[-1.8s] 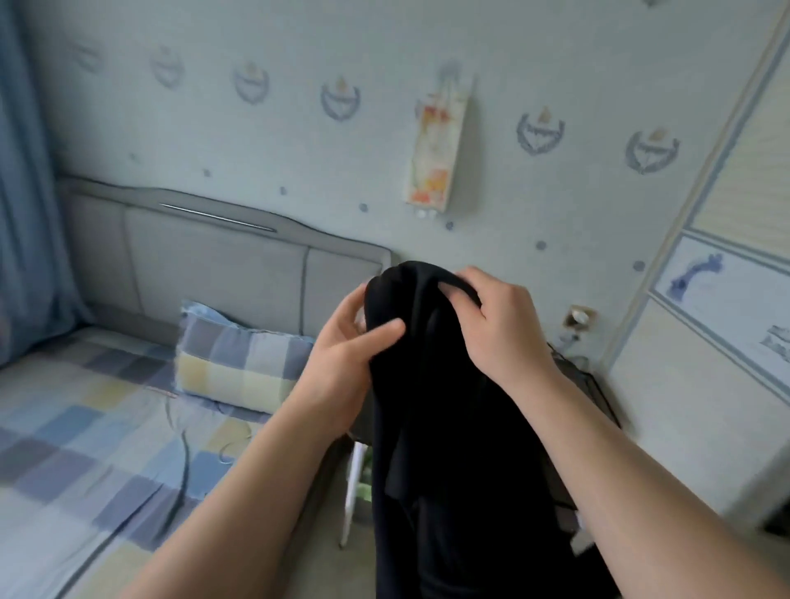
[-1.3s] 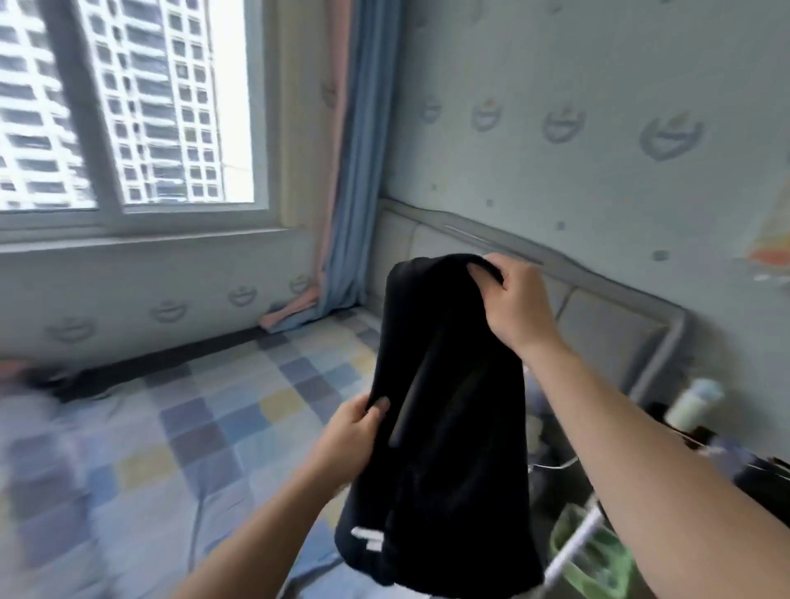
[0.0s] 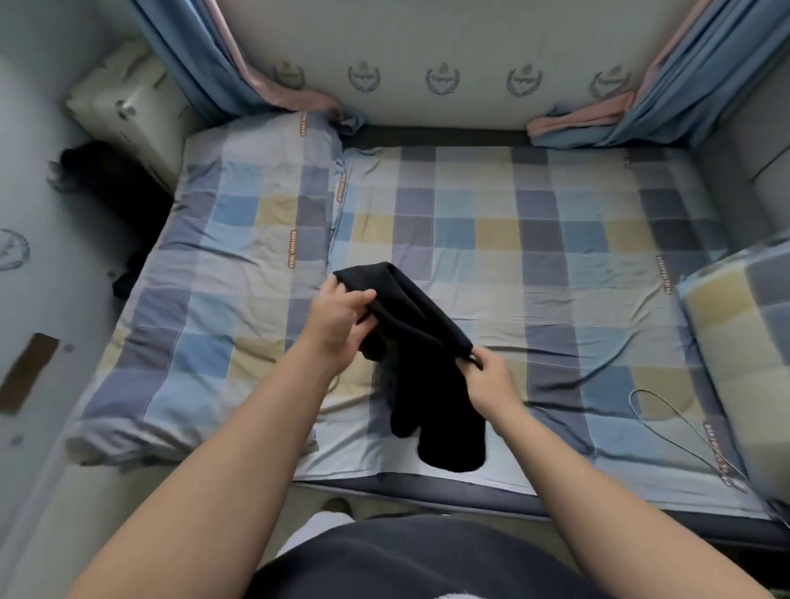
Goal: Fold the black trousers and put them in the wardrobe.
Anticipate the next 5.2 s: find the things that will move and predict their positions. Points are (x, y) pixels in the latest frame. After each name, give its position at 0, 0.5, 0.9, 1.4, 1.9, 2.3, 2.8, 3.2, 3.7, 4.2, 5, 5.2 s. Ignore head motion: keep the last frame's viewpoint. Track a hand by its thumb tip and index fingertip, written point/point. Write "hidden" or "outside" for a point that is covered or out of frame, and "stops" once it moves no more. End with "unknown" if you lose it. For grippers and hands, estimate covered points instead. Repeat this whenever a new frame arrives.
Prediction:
black trousers with white drawstring: (426, 364) (463, 331) (453, 313) (430, 313) (399, 314) (384, 343) (414, 352) (362, 344) (369, 336) (385, 357) (407, 388) (399, 389)
left hand: (372, 300)/(358, 276) (487, 348)/(467, 291) (446, 237)/(447, 230) (420, 251)/(438, 264) (394, 246)/(401, 247) (373, 249)/(366, 259) (414, 342)/(415, 308) (345, 270)/(371, 278) (350, 257)/(380, 263) (351, 339)/(322, 314) (329, 345)/(343, 337) (291, 360)/(306, 353)
right hand: (462, 362)/(452, 365) (465, 303)/(452, 307) (435, 314)/(461, 244) (442, 228)/(442, 215) (408, 280)/(439, 254) (431, 346)/(433, 356) (452, 254)/(433, 269) (435, 265)/(448, 258) (364, 344)/(377, 318) (441, 314)/(423, 315) (494, 354)/(479, 353) (527, 372)/(513, 366)

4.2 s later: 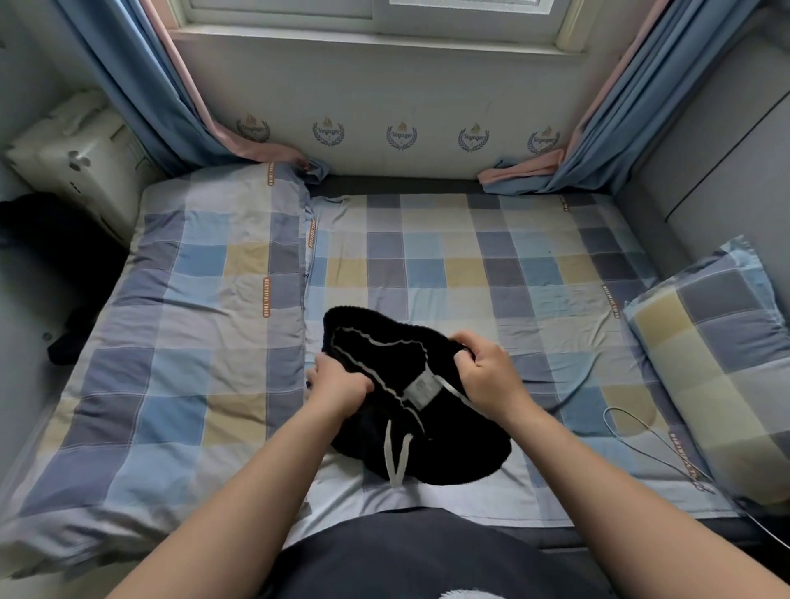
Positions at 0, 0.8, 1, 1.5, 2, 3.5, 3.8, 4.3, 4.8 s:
black trousers with white drawstring: (407, 401) (426, 431) (416, 433) (410, 426) (412, 364) outside outside outside outside
left hand: (368, 386)/(332, 363) (341, 395)/(353, 385) (299, 414)/(314, 405) (310, 408)/(311, 405) (318, 308)/(310, 294) unknown
right hand: (461, 354)/(444, 357) (506, 388)/(490, 389) (536, 403)/(521, 398) (509, 396)/(506, 391) (522, 306)/(528, 291) unknown

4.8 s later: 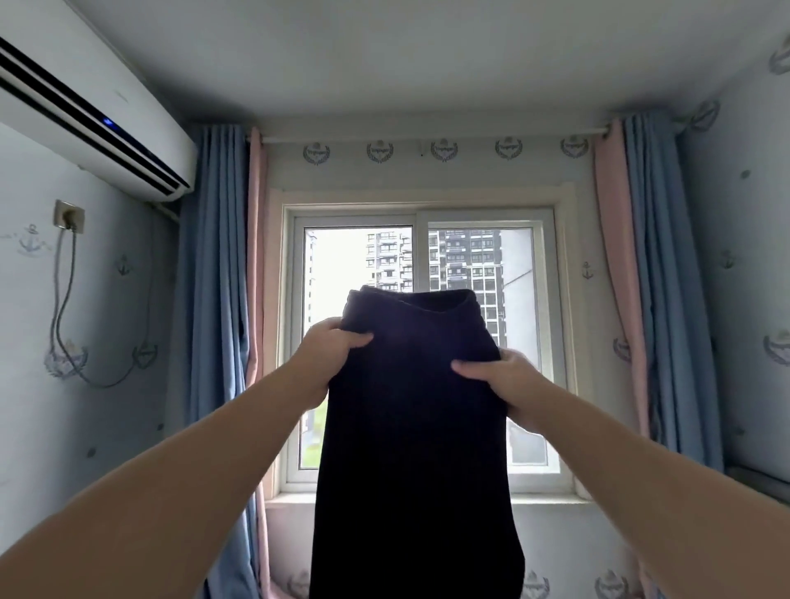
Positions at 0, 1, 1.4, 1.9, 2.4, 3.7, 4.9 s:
black trousers with white drawstring: (416, 451) hidden hidden outside outside outside hidden
left hand: (370, 341)/(372, 330) (224, 595)/(273, 588) outside outside outside unknown
right hand: (453, 373)/(451, 359) outside outside outside outside unknown

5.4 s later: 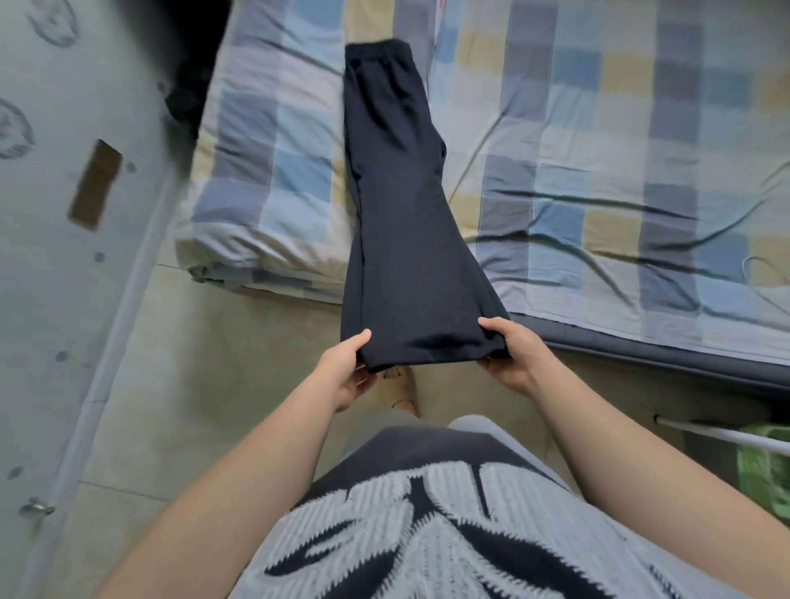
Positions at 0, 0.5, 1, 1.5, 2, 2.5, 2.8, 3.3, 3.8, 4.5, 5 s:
black trousers with white drawstring: (405, 222) (425, 344) (426, 343) (394, 179) (396, 151) (399, 173) (397, 173) (397, 173) (398, 184) (409, 211) (412, 201)
left hand: (373, 333)/(373, 343) (379, 458)/(377, 459) (369, 430)/(372, 428) (342, 200)/(348, 204) (363, 110)/(366, 114) (370, 108)/(376, 113) (375, 107)/(378, 130) (381, 196)/(352, 190) (382, 250)/(357, 243) (380, 280)/(369, 283) (377, 253)/(365, 260)
right hand: (476, 323)/(473, 317) (501, 455)/(499, 434) (501, 433)/(496, 419) (462, 195)/(462, 196) (450, 107)/(452, 107) (436, 113)/(435, 110) (436, 114)/(433, 123) (441, 193)/(441, 196) (427, 254)/(442, 260) (446, 283)/(450, 289) (464, 251)/(465, 258)

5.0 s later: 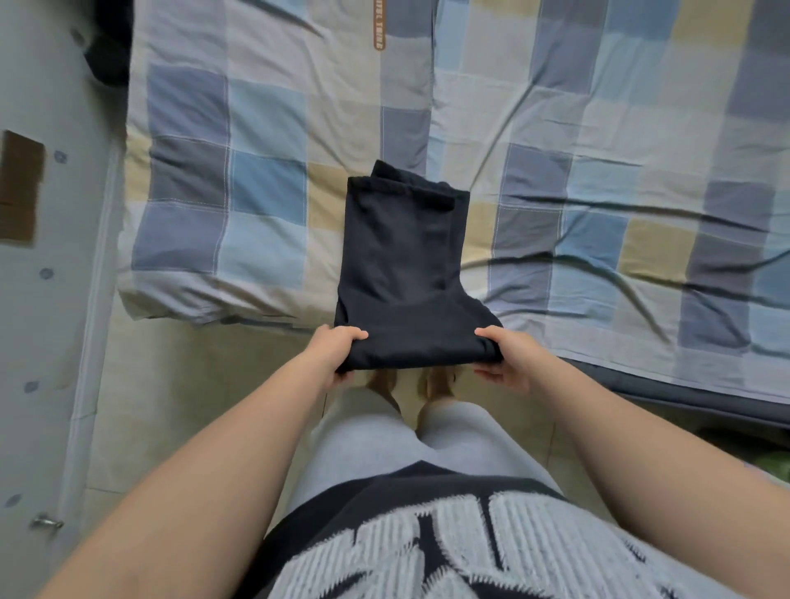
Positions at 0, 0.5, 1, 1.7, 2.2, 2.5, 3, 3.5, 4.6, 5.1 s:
black trousers with white drawstring: (407, 278) (419, 226) (414, 210) (413, 219) (432, 258) (442, 269) (589, 273) outside hidden outside
left hand: (364, 334)/(351, 331) (368, 186)/(373, 193) (409, 212)/(397, 168) (398, 214)/(365, 207) (409, 255)/(402, 260) (414, 266)/(407, 264) (516, 261)/(529, 229) outside unknown
right hand: (474, 333)/(475, 336) (484, 217)/(475, 221) (436, 204)/(444, 191) (453, 211)/(460, 222) (462, 251)/(457, 266) (478, 272)/(474, 280) (650, 328)/(651, 317) outside unknown

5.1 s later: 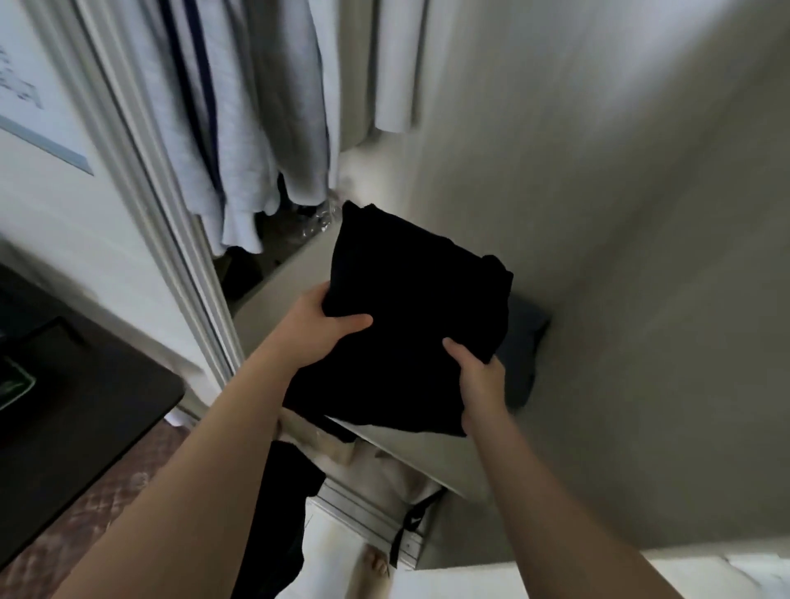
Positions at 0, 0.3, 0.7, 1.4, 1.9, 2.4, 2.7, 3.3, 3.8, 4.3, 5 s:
black trousers with white drawstring: (407, 327) (415, 313) (470, 315) (486, 314) (483, 323) (468, 334) stops
black trousers: (278, 519) (278, 519) (278, 519) (278, 519) (278, 519) (278, 519) (278, 519) (278, 519) (278, 519) outside outside
left hand: (367, 322)/(360, 294) (390, 308)/(380, 288) (448, 306)/(447, 288) (480, 313)/(484, 286) (478, 321)/(481, 297) (450, 372)/(451, 350) (423, 385)/(418, 363) (375, 394)/(359, 355) (194, 592)/(150, 542) outside unknown
right hand: (445, 345)/(459, 334) (447, 324)/(460, 322) (502, 327)/(520, 334) (498, 337)/(519, 308) (488, 334)/(510, 320) (469, 387)/(486, 369) (441, 411)/(457, 389) (403, 421)/(413, 376) (270, 550)/(264, 473) outside unknown

